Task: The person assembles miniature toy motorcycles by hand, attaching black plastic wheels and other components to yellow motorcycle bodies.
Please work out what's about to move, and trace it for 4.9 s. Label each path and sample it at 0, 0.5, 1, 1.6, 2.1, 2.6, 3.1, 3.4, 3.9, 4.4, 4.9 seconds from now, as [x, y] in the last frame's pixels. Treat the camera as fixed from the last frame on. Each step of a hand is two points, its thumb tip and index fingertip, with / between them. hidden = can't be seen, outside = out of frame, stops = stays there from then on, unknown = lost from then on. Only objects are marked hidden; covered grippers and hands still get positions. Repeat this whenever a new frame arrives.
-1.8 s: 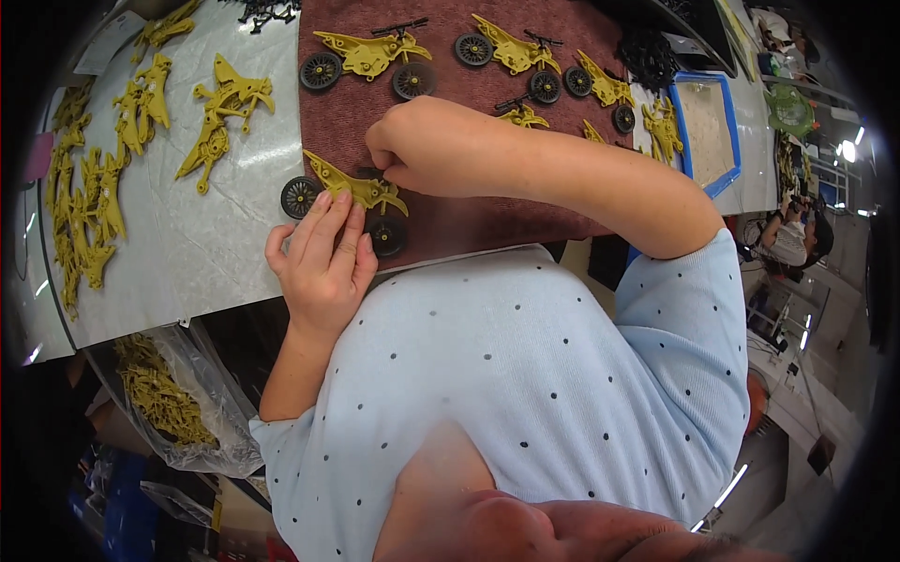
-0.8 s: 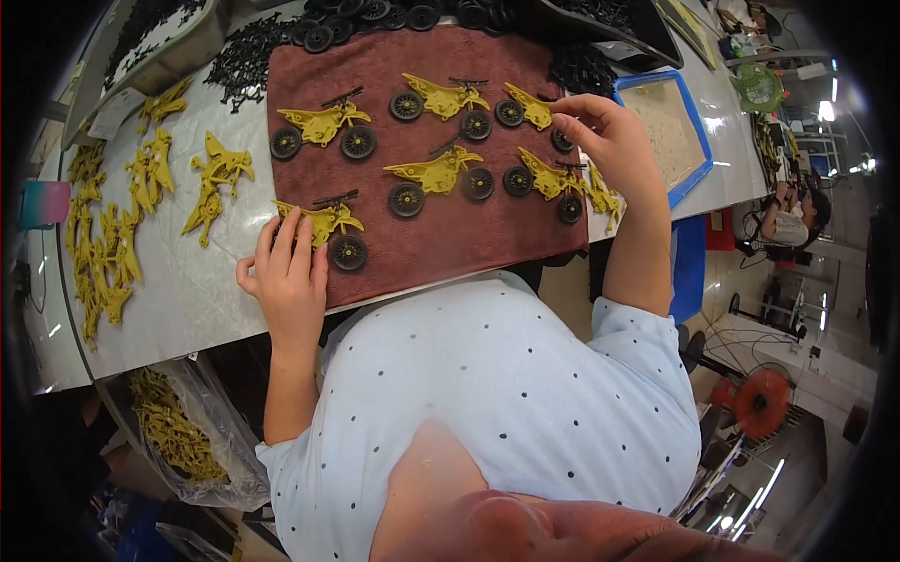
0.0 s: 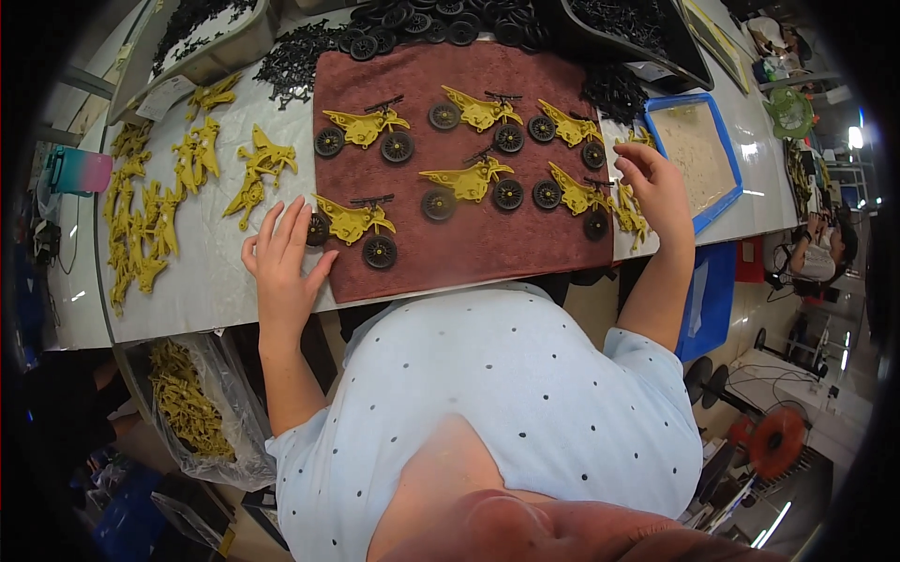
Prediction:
handful of small black plastic parts: hidden hidden hidden hidden hidden hidden hidden hidden [284, 81] [431, 161] [447, 169]
left hand: [330, 254]/[310, 207] [331, 248]/[331, 194] [325, 257]/[305, 190] [283, 227]/[267, 188] [229, 218]/[214, 192] [292, 104]/[293, 61] [331, 70]/[334, 60] [310, 66]/[313, 65] [282, 67]/[287, 58] [424, 139]/[433, 135] [444, 140]/[457, 150]
right hand: [620, 163]/[617, 153] [628, 181]/[628, 171] [628, 179]/[628, 170] [649, 191]/[649, 184] [635, 179]/[635, 172] [627, 186]/[630, 178] [626, 187]/[628, 180] [613, 162]/[614, 156] [552, 152]/[552, 142] [457, 161]/[454, 127] [468, 195]/[463, 175]

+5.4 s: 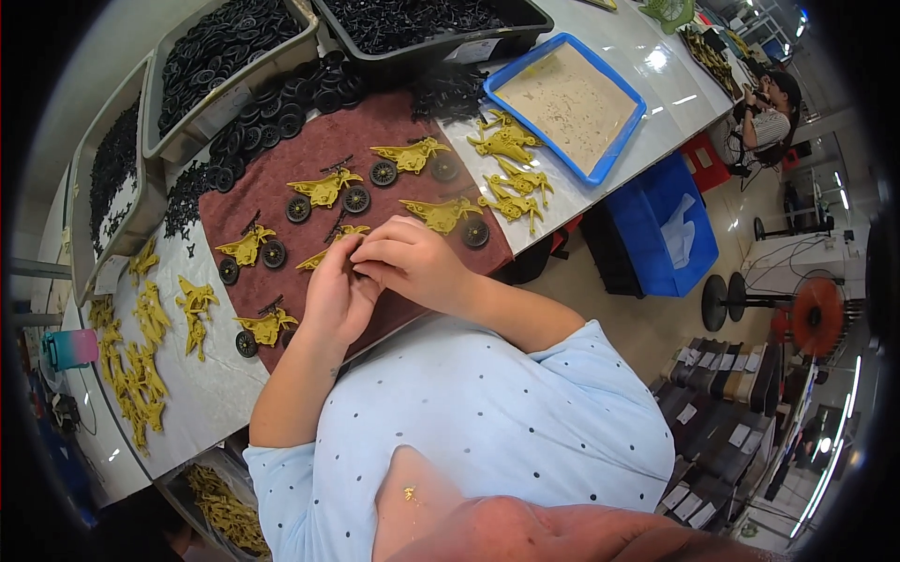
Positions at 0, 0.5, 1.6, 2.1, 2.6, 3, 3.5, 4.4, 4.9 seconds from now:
handful of small black plastic parts: [353, 268] [394, 259] hidden hidden hidden hidden hidden [355, 254] [352, 269]
left hand: [347, 234]/[362, 234] [389, 224]/[406, 229] [425, 212]/[421, 205] [424, 215]/[418, 211] [422, 238]/[424, 232] [432, 236]/[429, 231] [428, 242]/[427, 236] [331, 209]/[374, 212] [330, 223]/[377, 230]
right hand: [365, 274]/[357, 261] [415, 258]/[408, 235] [494, 217]/[486, 208] [468, 239]/[465, 224] [458, 244]/[461, 240] [458, 243]/[466, 243] [461, 243]/[469, 244] [386, 256]/[364, 227] [364, 267]/[347, 249]

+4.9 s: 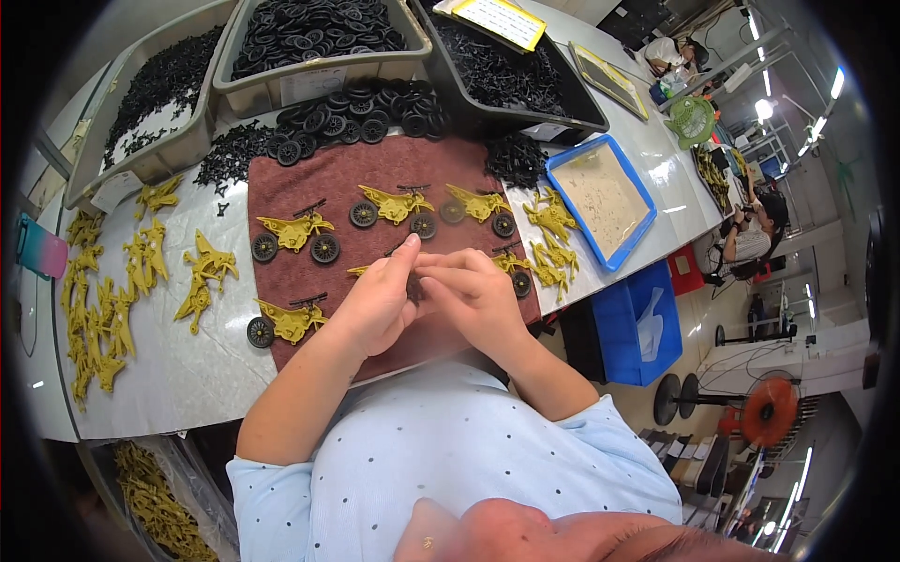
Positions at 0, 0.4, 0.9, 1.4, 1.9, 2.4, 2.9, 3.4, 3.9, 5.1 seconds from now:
left hand: [410, 237]/[446, 259] [417, 264]/[437, 276] [370, 262]/[379, 244] [378, 278]/[373, 276] [385, 271]/[371, 288] [384, 273]/[374, 287] [392, 279]/[379, 280] [383, 284]/[380, 288] [386, 271]/[381, 288] [384, 231]/[391, 247]
right hand: [429, 290]/[420, 268] [433, 272]/[432, 263] [428, 292]/[432, 280] [415, 299]/[422, 298] [417, 296]/[420, 289] [416, 299]/[420, 293] [418, 295]/[427, 291] [417, 291]/[428, 286] [422, 298]/[428, 292] [430, 267]/[434, 246]

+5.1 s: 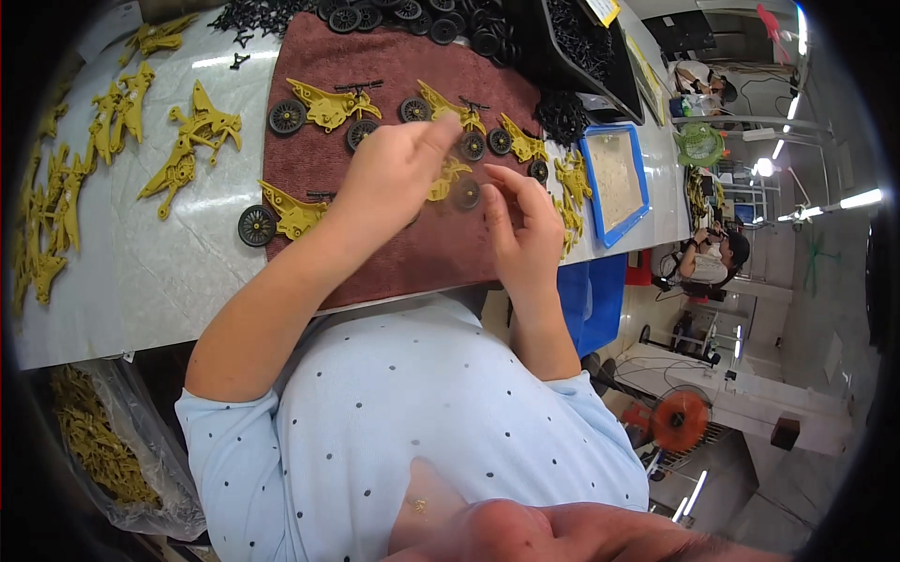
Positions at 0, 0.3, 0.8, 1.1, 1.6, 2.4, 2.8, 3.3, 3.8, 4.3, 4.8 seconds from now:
yellow toy motorcycle: [297, 215] [297, 215] [297, 215] [297, 215] [302, 223] [306, 229] stops
handful of small black plastic parts: hidden [419, 200] [361, 215] hidden hidden hidden hidden hidden hidden hidden hidden
left hand: [457, 141]/[444, 159] [405, 122]/[453, 157] [364, 159]/[399, 174] [294, 184]/[299, 174] [283, 198]/[276, 186] [293, 212]/[275, 203] [295, 210]/[274, 203] [304, 206]/[278, 205] [305, 203]/[282, 201] [295, 191]/[282, 201] [307, 201]/[282, 200]
right hand: [482, 194]/[491, 174] [442, 214]/[442, 169] [427, 201]/[422, 174] [401, 213]/[388, 191] [349, 245]/[336, 227] [332, 254]/[331, 244] [319, 261]/[324, 254] [317, 262]/[324, 255] [325, 254]/[339, 252] [322, 244]/[338, 250] [332, 242]/[349, 249]

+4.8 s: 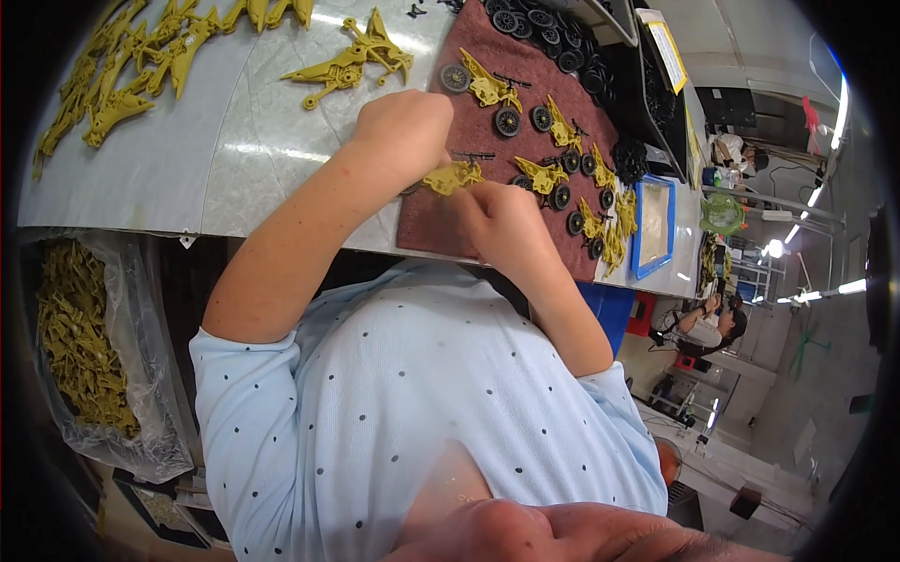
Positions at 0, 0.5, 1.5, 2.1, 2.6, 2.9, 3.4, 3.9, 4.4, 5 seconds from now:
handful of small black plastic parts: hidden [471, 118] hidden hidden hidden hidden hidden [518, 131] hidden hidden
left hand: [438, 156]/[416, 146] [501, 71]/[507, 107] [516, 92]/[507, 100] [461, 82]/[450, 81] [473, 82]/[447, 88] [471, 80]/[451, 87] [504, 61]/[508, 67] [518, 82]/[537, 119] [537, 98]/[534, 98] [525, 130]/[532, 113]
right hand: [460, 196]/[464, 209] [517, 157]/[518, 129] [536, 120]/[541, 105] [487, 114]/[492, 118] [473, 112]/[480, 118] [475, 111]/[479, 118] [531, 102]/[521, 97] [529, 142]/[532, 120] [572, 143]/[569, 131] [567, 144]/[565, 138]

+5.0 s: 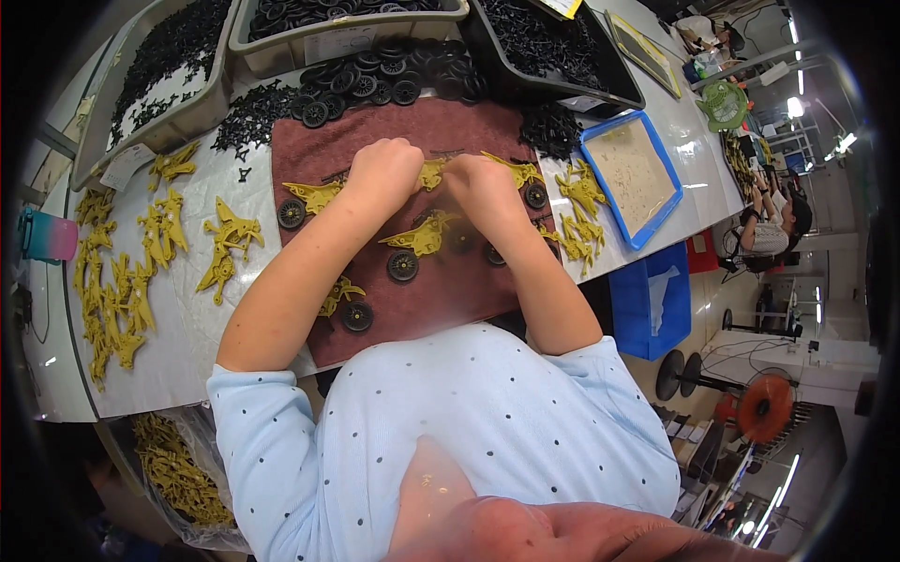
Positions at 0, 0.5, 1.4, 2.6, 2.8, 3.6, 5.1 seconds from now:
yellow toy motorcycle: [430, 173] [422, 165] [431, 150] [427, 163] stops
left hand: [411, 184]/[409, 163] [406, 183]/[392, 170] [408, 176]/[403, 168] [487, 154]/[486, 170] [493, 173]/[495, 163] [493, 187]/[480, 177] [488, 190]/[482, 178]
right hand: [449, 176]/[449, 168] [436, 176]/[440, 174] [424, 179]/[427, 179] [521, 166]/[518, 158] [547, 176]/[546, 168] [528, 183]/[523, 174] [510, 202]/[518, 197]

